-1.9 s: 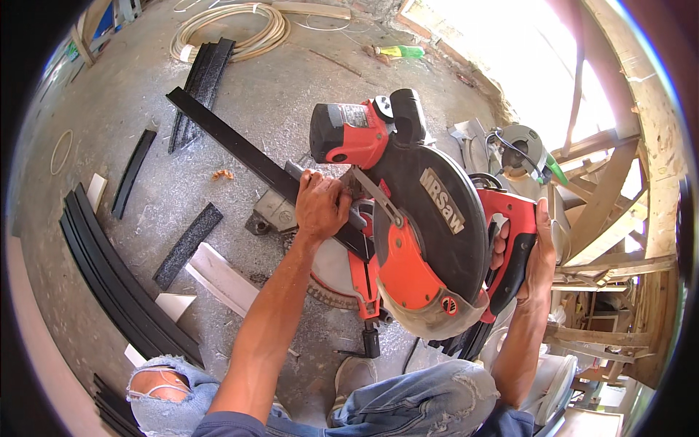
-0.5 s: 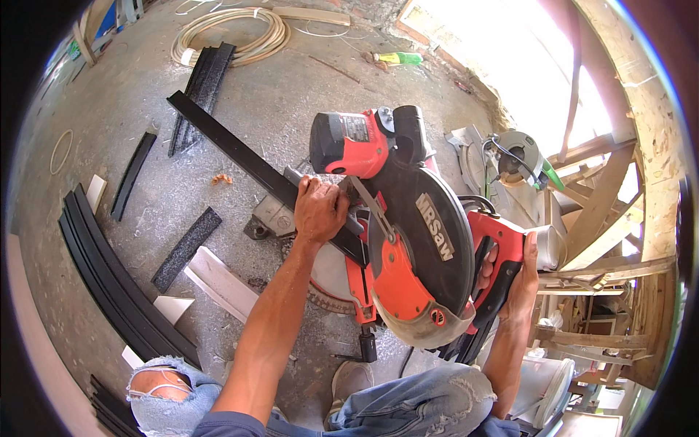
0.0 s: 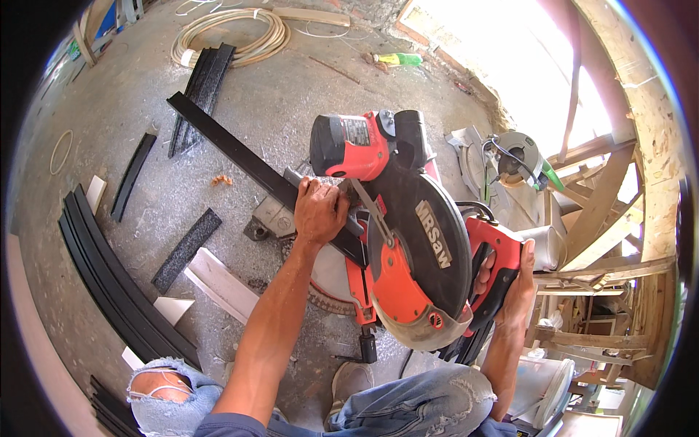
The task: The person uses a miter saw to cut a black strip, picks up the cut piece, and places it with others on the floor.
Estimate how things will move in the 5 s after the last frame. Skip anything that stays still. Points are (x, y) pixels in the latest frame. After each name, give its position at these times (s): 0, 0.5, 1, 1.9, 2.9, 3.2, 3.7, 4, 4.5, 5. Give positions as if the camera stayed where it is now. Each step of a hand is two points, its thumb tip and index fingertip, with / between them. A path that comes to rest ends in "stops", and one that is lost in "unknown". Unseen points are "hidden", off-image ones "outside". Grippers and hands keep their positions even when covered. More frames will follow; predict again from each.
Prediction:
right hand: (537, 243)/(492, 260) (534, 247)/(490, 264) (533, 251)/(489, 267) (531, 254)/(486, 268) (528, 256)/(485, 270) stops

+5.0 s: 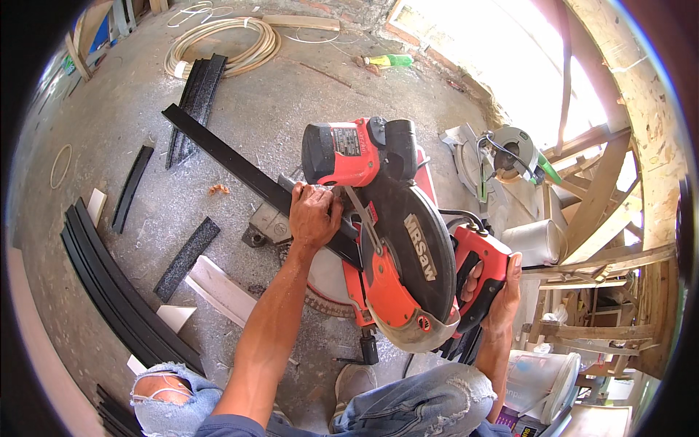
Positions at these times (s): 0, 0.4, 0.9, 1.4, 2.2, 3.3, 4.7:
right hand: (522, 255)/(480, 270) (523, 258)/(479, 271) (522, 259)/(477, 275) (520, 266)/(475, 276) (516, 274)/(472, 281) (512, 286)/(466, 288) (510, 290)/(465, 290)

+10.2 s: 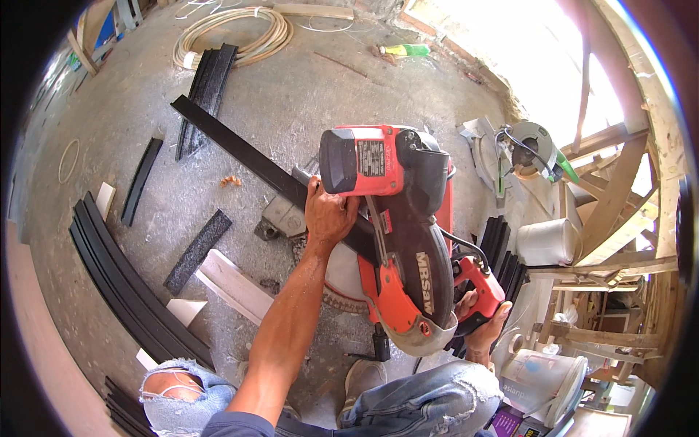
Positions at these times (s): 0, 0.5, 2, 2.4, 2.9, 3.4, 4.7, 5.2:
long black strip: (274, 177) (275, 177) (268, 173) (254, 175) (174, 98) (92, 46) hidden hidden
red and black miter saw: (404, 255) (405, 253) (404, 254) (400, 247) (403, 243) (399, 241) (414, 237) (415, 241)
left hand: (355, 192)/(354, 189) (355, 191)/(353, 185) (272, 172)/(244, 172) (252, 171)/(244, 172) (189, 110)/(170, 108) (104, 82)/(90, 87) (58, 133)/(49, 129) (57, 136)/(52, 129)
right hand: (516, 307)/(471, 299) (502, 310)/(471, 291) (482, 302)/(469, 293) (473, 298)/(465, 285) (485, 294)/(471, 291) (481, 290)/(472, 287) (492, 289)/(482, 284) (495, 289)/(482, 285)

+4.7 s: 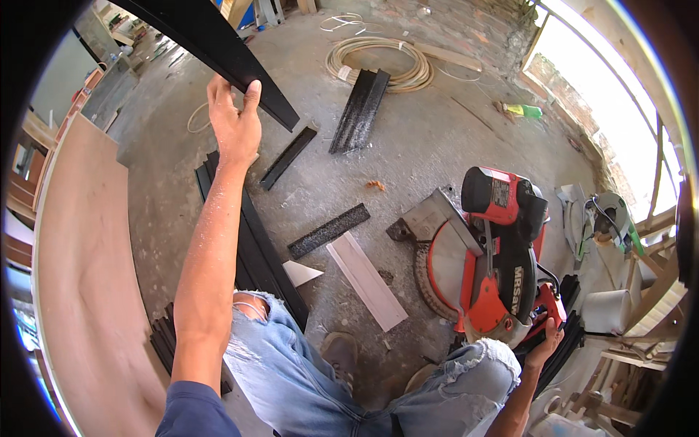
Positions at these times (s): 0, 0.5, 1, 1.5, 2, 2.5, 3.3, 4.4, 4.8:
long black strip: (213, 46) (228, 58) (265, 72) (286, 72) (310, 69) (280, 72) (230, 74) (199, 105) (199, 108)
red and black miter saw: (502, 262) (503, 265) (501, 264) (501, 264) (502, 260) (506, 248) (512, 229) (502, 236) (502, 236)
left hand: (256, 80)/(241, 73) (255, 82)/(244, 74) (272, 83)/(261, 73) (291, 85)/(283, 77) (313, 85)/(302, 76) (287, 88)/(277, 80) (253, 113)/(241, 102) (216, 128)/(207, 124) (213, 130)/(201, 128)
right hand: (550, 318)/(543, 314) (552, 316)/(543, 314) (554, 315)/(544, 314) (555, 313)/(544, 313) (565, 307)/(555, 312) (598, 230)/(590, 253) (600, 177)/(588, 191) (492, 250)/(493, 243) (484, 248)/(485, 241)

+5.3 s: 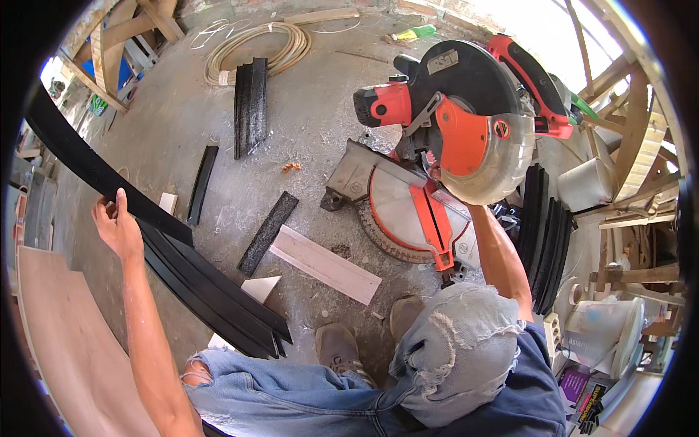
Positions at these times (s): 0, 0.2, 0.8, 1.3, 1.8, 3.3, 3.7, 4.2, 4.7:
long black strip: (100, 180) (105, 181) (118, 195) (106, 204) (137, 279) hidden hidden hidden (147, 226)
small black triangular offcut: hidden hidden (529, 201) (507, 232) hidden (509, 356) stops
left hand: (119, 189)/(111, 193) (120, 189)/(111, 193) (119, 195)/(113, 199) (106, 201)/(107, 203) (119, 264)/(124, 265) unknown
right hand: (438, 174)/(437, 166) (451, 174)/(451, 169) (534, 209)/(531, 212) (505, 243)/(505, 241) (425, 301)/(427, 297) (571, 306)/(574, 302) (616, 394)/(616, 402) (607, 415)/(606, 418) (623, 411)/(614, 418)

